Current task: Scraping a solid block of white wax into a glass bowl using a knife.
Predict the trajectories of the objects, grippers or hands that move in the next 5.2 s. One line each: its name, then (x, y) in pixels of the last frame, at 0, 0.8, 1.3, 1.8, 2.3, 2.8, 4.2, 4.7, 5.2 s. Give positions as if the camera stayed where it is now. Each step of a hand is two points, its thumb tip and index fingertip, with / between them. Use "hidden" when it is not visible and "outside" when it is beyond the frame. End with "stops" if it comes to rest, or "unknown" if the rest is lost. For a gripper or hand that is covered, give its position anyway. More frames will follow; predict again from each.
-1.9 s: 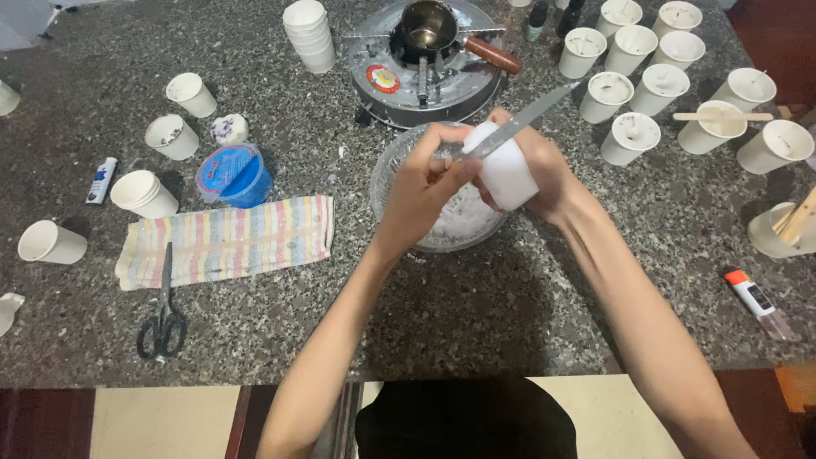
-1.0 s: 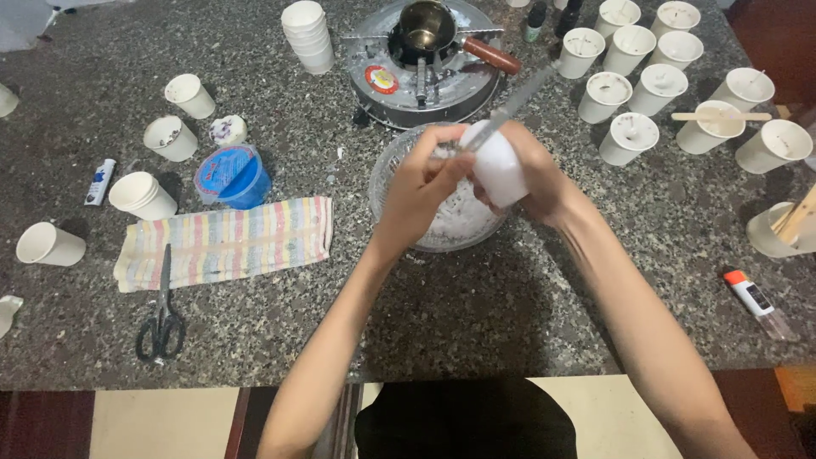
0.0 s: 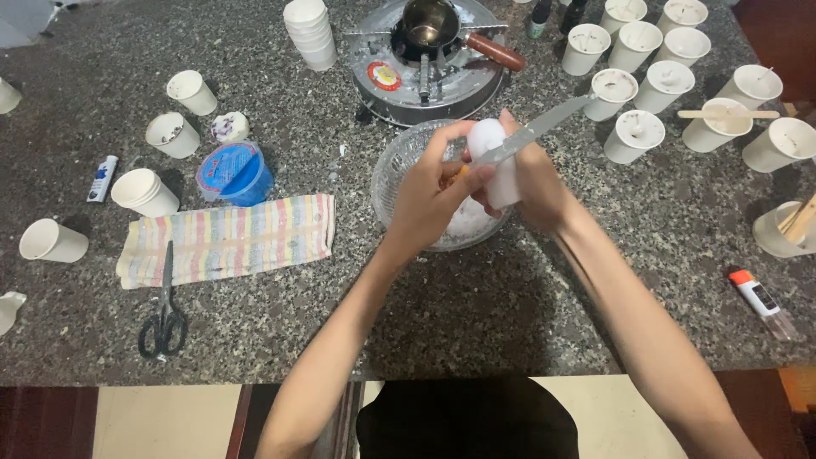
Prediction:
knife with orange handle: (500, 153) (502, 160) (494, 144) (507, 167) (501, 155) (495, 148) (483, 145) (480, 137) (477, 138)
left hand: (492, 169)/(476, 123) (488, 180)/(473, 117) (485, 167)/(480, 124) (499, 183)/(480, 120) (490, 172)/(475, 128) (488, 167)/(485, 119) (483, 161)/(481, 116) (472, 152)/(476, 126) (467, 151)/(478, 121)
right hand: (507, 116)/(462, 161) (510, 112)/(468, 159) (497, 113)/(464, 176) (511, 123)/(464, 162) (505, 124)/(453, 142) (501, 116)/(463, 158) (498, 120)/(461, 159) (497, 129)/(482, 134) (499, 124)/(486, 131)

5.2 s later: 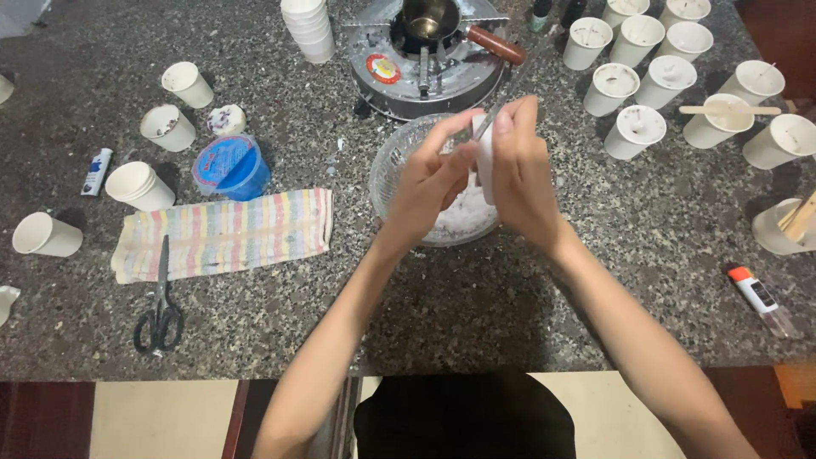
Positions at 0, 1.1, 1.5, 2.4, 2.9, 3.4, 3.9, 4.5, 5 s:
knife with orange handle: (479, 133) (471, 131) (460, 125) (463, 122) (466, 123) (485, 136) (466, 125) (480, 136) (463, 122)
white wax block: (485, 158) (475, 156) (468, 156) (471, 163) (471, 162) (482, 141) (471, 153) (480, 167) (467, 172)
left hand: (469, 145)/(480, 115) (466, 142)/(477, 121) (455, 133)/(472, 134) (460, 134)/(470, 134) (454, 137)/(473, 124) (474, 149)/(482, 117) (454, 136)/(473, 122) (471, 147)/(477, 129) (455, 134)/(463, 141)
right hand: (502, 118)/(489, 126) (488, 132)/(489, 130) (479, 140)/(481, 133) (482, 138)/(481, 135) (486, 135)/(489, 134) (499, 127)/(502, 128) (487, 134)/(488, 131) (503, 126)/(494, 133) (490, 134)/(481, 136)

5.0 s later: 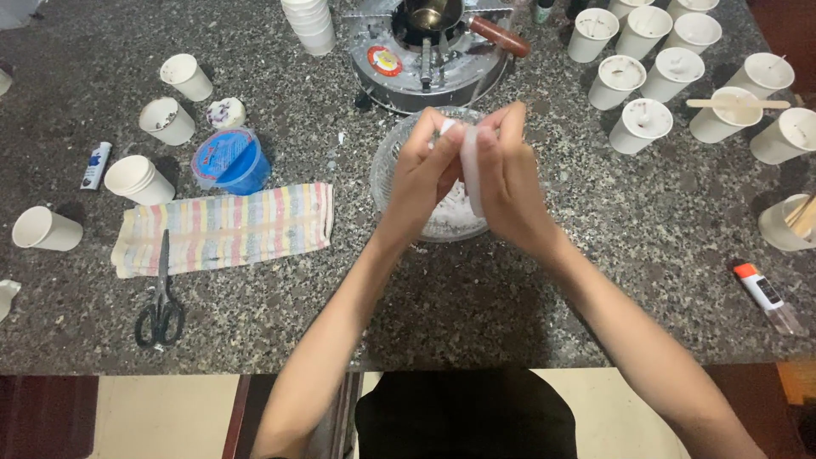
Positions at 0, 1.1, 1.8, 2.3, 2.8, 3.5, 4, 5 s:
knife with orange handle: (467, 115) (486, 121) (441, 133) (477, 111) (485, 121) (469, 97) (481, 102) (498, 153)
white wax block: (471, 166) (523, 130) (532, 126) (532, 125) (527, 110) (499, 121) (518, 117) (506, 125)
left hand: (459, 128)/(466, 134) (481, 147)/(475, 119) (446, 132)/(476, 124) (465, 130)/(486, 103) (478, 127)/(490, 119) (453, 129)/(468, 90) (455, 123)/(479, 98) (487, 171)/(471, 80)
right hand: (494, 127)/(485, 129) (517, 93)/(513, 95) (549, 83)/(503, 108) (561, 78)/(514, 105) (557, 81)/(528, 88) (509, 98)/(494, 114) (549, 79)/(496, 106) (530, 81)/(492, 117)

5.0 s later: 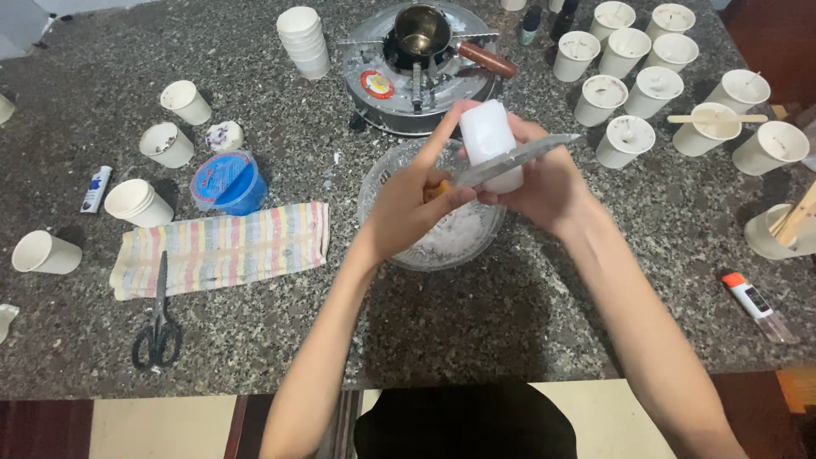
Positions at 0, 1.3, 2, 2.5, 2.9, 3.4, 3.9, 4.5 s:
knife with orange handle: (485, 172) (452, 136) (480, 167) (475, 155) (479, 161) (469, 148) (462, 137) (490, 155)
white wax block: (492, 145) (482, 166) (488, 155) (490, 158) (491, 159) (491, 166) (484, 172) (486, 140)
left hand: (475, 189)/(457, 104) (457, 161)/(455, 129) (472, 183)/(463, 116) (470, 178)/(463, 128) (470, 181)/(465, 124) (462, 164)/(461, 145) (457, 156)/(453, 146) (479, 175)/(464, 115)
right hand: (512, 104)/(478, 138) (492, 131)/(458, 138) (511, 122)/(476, 128) (505, 128)/(477, 138) (505, 122)/(480, 149) (489, 144)/(475, 164) (466, 158)/(452, 156) (456, 147)/(476, 125)

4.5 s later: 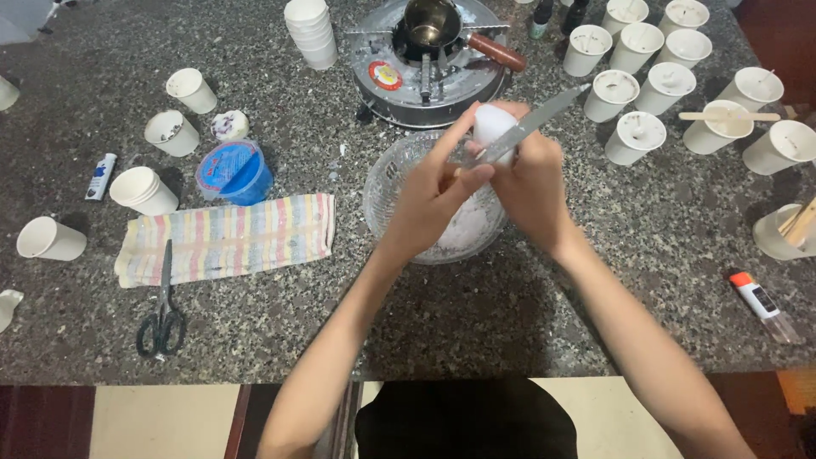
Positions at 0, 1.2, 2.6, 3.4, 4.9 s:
knife with orange handle: (500, 147) (475, 133) (480, 139) (473, 138) (466, 141)
white wax block: (496, 131) (483, 144) (486, 142) (491, 151) (481, 161)
left hand: (488, 167)/(474, 106) (468, 150)/(466, 136) (476, 156)/(475, 125) (467, 151)/(480, 120) (457, 149)/(465, 147)
right hand: (464, 138)/(486, 116) (460, 151)/(484, 142) (460, 153)/(485, 134) (460, 155)/(489, 136) (453, 186)/(480, 160)

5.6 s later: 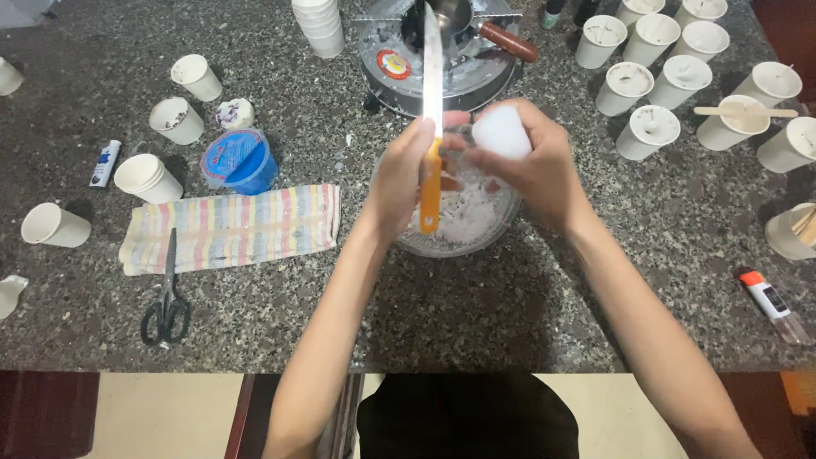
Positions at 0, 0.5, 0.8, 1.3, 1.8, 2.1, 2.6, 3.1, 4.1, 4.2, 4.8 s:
knife with orange handle: (432, 125) (436, 133) (440, 136) (481, 123) (514, 153) (506, 136) (511, 148) (501, 140) (505, 140) (502, 140) (518, 146)
white wax block: (501, 134) (506, 145) (504, 147) (512, 130) (521, 128) (518, 137) (516, 139) (509, 153) (511, 151) (509, 153) (524, 141)
glass bowl of wax shavings: (445, 190) (445, 190) (462, 198) stops
left hand: (432, 120)/(463, 115) (425, 114)/(447, 99) (451, 142)/(466, 134) (472, 143)/(477, 99) (499, 178)/(494, 109) (496, 161)/(505, 110) (499, 171)/(504, 117) (491, 160)/(496, 134) (495, 160)/(502, 132) (491, 160)/(498, 134) (505, 167)/(507, 129)
right hand: (460, 157)/(479, 119) (505, 113)/(469, 144) (507, 109)/(478, 135) (474, 146)/(486, 124) (465, 140)/(487, 132) (470, 134)/(493, 136) (476, 141)/(493, 144) (460, 151)/(493, 155) (480, 138)/(497, 152) (478, 146)/(499, 154) (483, 144)/(506, 149)

